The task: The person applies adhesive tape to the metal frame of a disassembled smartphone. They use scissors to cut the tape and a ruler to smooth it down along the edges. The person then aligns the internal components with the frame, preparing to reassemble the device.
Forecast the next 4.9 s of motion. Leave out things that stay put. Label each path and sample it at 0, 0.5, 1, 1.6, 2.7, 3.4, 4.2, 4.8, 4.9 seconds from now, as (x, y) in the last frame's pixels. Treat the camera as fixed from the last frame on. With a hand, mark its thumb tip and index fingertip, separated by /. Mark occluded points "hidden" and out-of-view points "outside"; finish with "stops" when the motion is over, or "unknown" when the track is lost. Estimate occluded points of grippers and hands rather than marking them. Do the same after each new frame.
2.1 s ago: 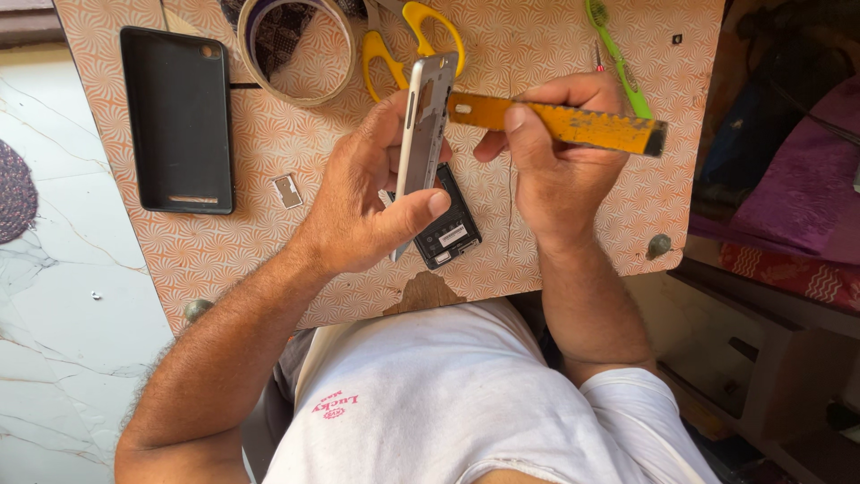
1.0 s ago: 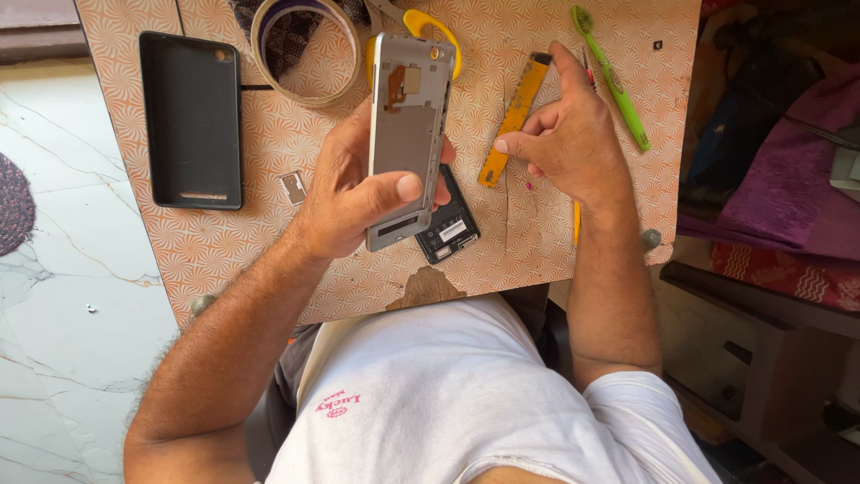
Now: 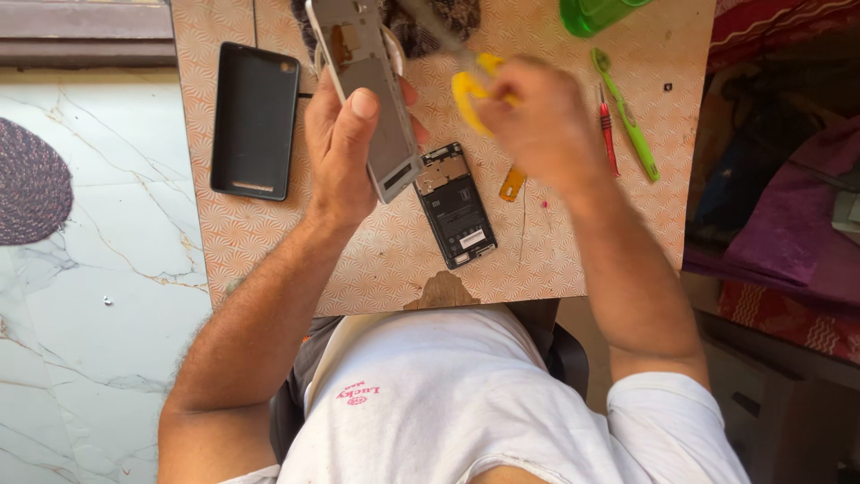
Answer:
silver phone back cover: (367, 91) (383, 108) (401, 115) (417, 119) (418, 124) (417, 128) (418, 127) (423, 132) (424, 134)
yellow-handled scissors: (468, 65) (477, 163) (470, 149) (483, 146) (479, 150) (475, 152) (481, 151) stops
left hand: (363, 102)/(386, 64) (349, 100)/(419, 94) (376, 106)/(428, 104) (411, 129)/(432, 108) (412, 149)/(432, 129) (414, 151)/(434, 140) (418, 155)/(435, 148) (423, 157)/(439, 140) (424, 158)/(439, 140)
right hand: (478, 104)/(495, 85) (458, 214)/(483, 158) (458, 199)/(482, 157) (465, 204)/(494, 158) (470, 208)/(490, 167) (466, 207)/(487, 171) (463, 204)/(489, 165) (469, 196)/(487, 165) (467, 193)/(485, 165)

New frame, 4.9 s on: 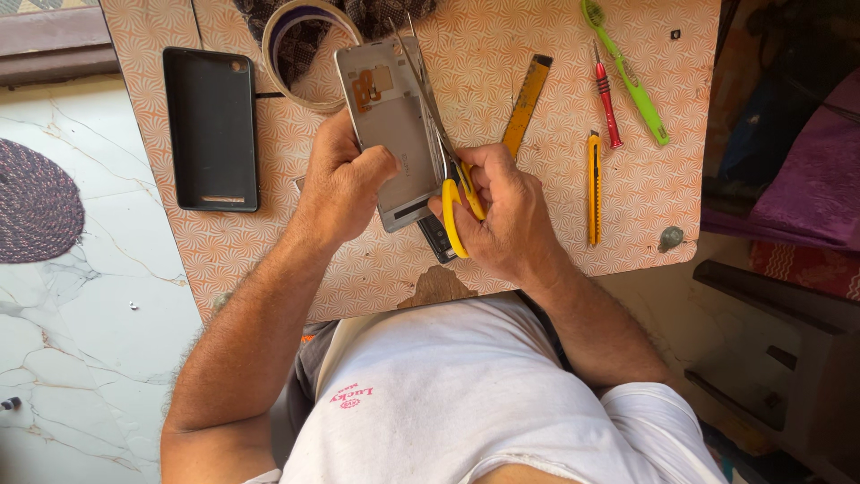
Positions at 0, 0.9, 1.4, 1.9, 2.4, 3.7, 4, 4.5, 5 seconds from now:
silver phone back cover: (388, 132) (394, 139) (394, 140) (393, 139) (391, 138) (403, 137) (410, 122) stops
yellow-handled scissors: (445, 149) (444, 151) (445, 149) (507, 110) (480, 52) (499, 54) stops
left hand: (391, 158)/(407, 137) (393, 164)/(409, 143) (395, 163)/(411, 139) (388, 165)/(409, 137) (385, 170)/(406, 134) (396, 168)/(415, 112) (392, 121)/(346, 59) (420, 143)/(408, 131) (407, 145)/(406, 129)
right hand: (443, 192)/(460, 159) (434, 198)/(462, 163) (442, 195)/(459, 169) (505, 141)/(516, 110) (486, 55)/(496, 52) (435, 140)/(432, 130) (440, 145)/(444, 135) (443, 153)/(439, 136) (443, 154)/(433, 137)

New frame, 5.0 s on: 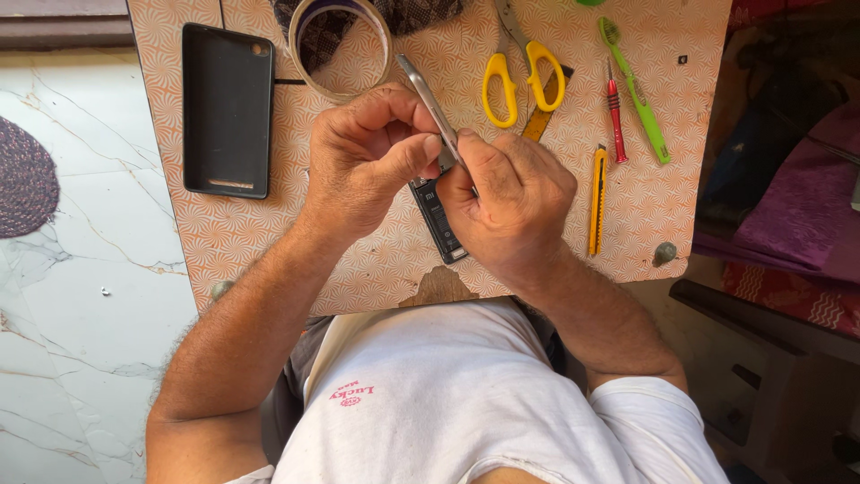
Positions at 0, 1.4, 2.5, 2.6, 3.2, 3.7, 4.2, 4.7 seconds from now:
silver phone back cover: (435, 118) (456, 101) (440, 146) (429, 146) (417, 156) (421, 149) (431, 144) (426, 142)
yellow metal ruler: (540, 118) (540, 118) (540, 118) (540, 118) (627, 137) (504, 96) (498, 89) (496, 80)
left hand: (435, 142)/(434, 127) (419, 124)/(385, 98) (413, 113)/(469, 110) (407, 115)/(465, 100) (387, 108)/(445, 69) (408, 114)/(449, 79) (430, 126)/(445, 80) (425, 127)/(437, 75)
right hand: (467, 153)/(463, 135) (482, 135)/(494, 128) (535, 150)/(573, 107) (557, 151)/(585, 105) (621, 148)/(623, 144) (529, 127)/(527, 119) (498, 125)/(510, 113) (510, 127)/(528, 112)

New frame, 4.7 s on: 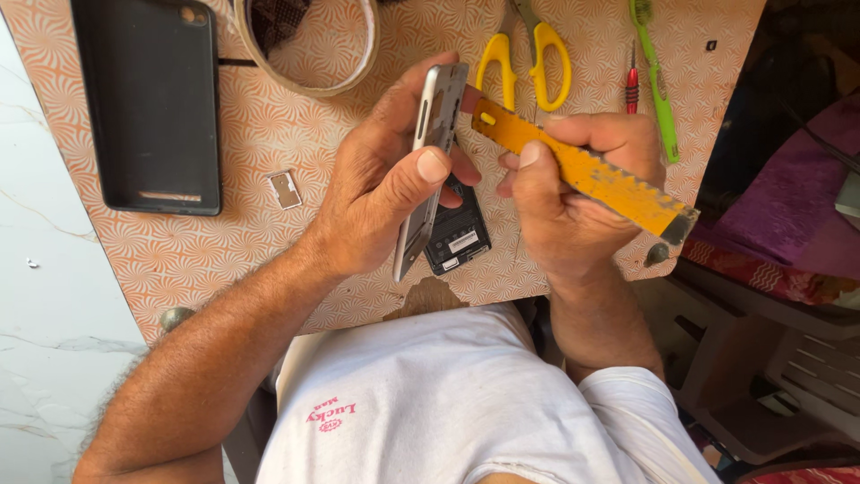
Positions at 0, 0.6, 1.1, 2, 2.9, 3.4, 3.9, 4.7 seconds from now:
silver phone back cover: (431, 165) (429, 169) (432, 169) (421, 181) stops
yellow metal ruler: (583, 169) (558, 167) (566, 169) (562, 250) (544, 265) (549, 250) (555, 245) (564, 247)
left hand: (439, 164)/(444, 62) (438, 169)/(444, 68) (440, 171)/(445, 71) (412, 185)/(449, 80) (419, 197)/(446, 73) (425, 194)/(446, 73) (428, 194)/(451, 79) (429, 193)/(450, 81)
right hand: (536, 145)/(562, 129) (522, 139)/(541, 127) (523, 140)/(545, 128) (523, 149)/(541, 134) (513, 147)/(533, 136) stops

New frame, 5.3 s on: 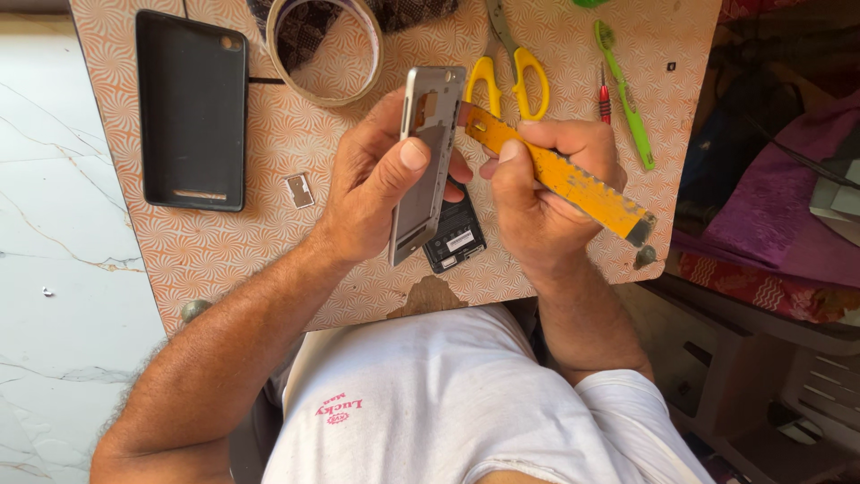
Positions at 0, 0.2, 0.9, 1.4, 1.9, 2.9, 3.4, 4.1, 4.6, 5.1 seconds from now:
silver phone back cover: (426, 163) (430, 163) (429, 163) (429, 158) (428, 159) (429, 157) (417, 154) (379, 179) (361, 192) (372, 169)
yellow metal ruler: (558, 172) (541, 165) (537, 166) (573, 164) (549, 159) (542, 160) (635, 139) (572, 193) stops
black phone body with battery: (453, 226) (453, 226) (453, 226) (453, 226) (453, 226) (453, 226) (453, 226) (453, 226) (438, 227) (496, 225)
left hand: (418, 149)/(450, 97) (426, 156)/(452, 91) (426, 156)/(450, 89) (421, 146)/(449, 92) (425, 150)/(450, 91) (425, 147)/(447, 93) (408, 145)/(435, 86) (326, 124)/(390, 117) (305, 126)/(378, 139) (306, 116)/(320, 122)
right hand: (513, 141)/(532, 130) (500, 137)/(520, 126) (493, 140)/(512, 127) (527, 137)/(546, 122) (507, 134)/(521, 120) (496, 134)/(513, 122) (568, 116)/(589, 101) (511, 196)/(552, 164) (431, 266)/(476, 212) (503, 230)/(517, 214)

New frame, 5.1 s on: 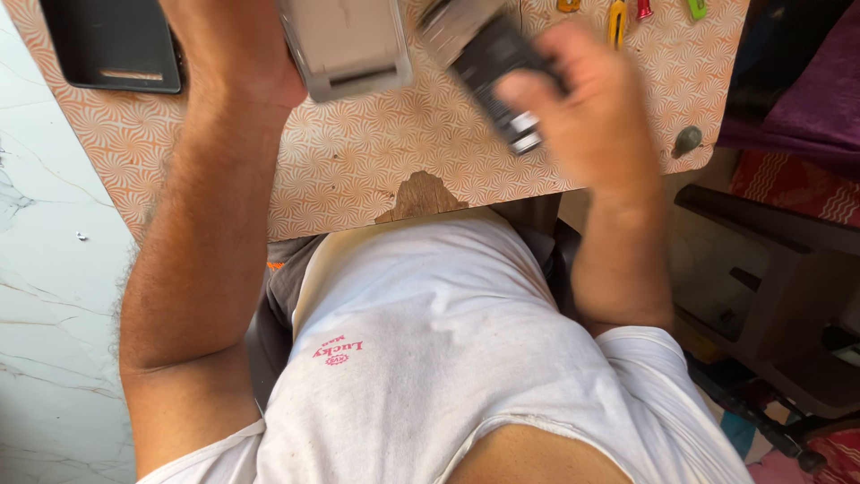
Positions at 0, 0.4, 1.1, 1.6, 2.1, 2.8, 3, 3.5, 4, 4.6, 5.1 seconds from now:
silver phone back cover: (344, 34) (415, 72) (401, 35) (394, 52) (493, 42) (488, 76) (483, 67) (394, 76) (395, 113) (381, 68) (358, 69)
black phone body with battery: (486, 65) (605, 39) (510, 92) (478, 88) (478, 88) (478, 88) (478, 88) (464, 100) hidden hidden (390, 120)
left hand: outside (389, 31)/(387, 24) (372, 14)/outside (357, 16)/outside (407, 6)/outside (413, 70)/(424, 32) (449, 101)/(470, 33) (367, 72)/(376, 0) (397, 86)/(411, 34) (365, 138)/(337, 25) (340, 121)/(337, 45)
right hand: (503, 86)/(522, 64) (651, 8)/outside (520, 125)/(525, 97) (475, 135)/(523, 82) (503, 103)/(535, 82) (537, 116)/(554, 87) (524, 115)/(536, 93) (459, 170)/(488, 116) (457, 81)/(424, 46) unknown

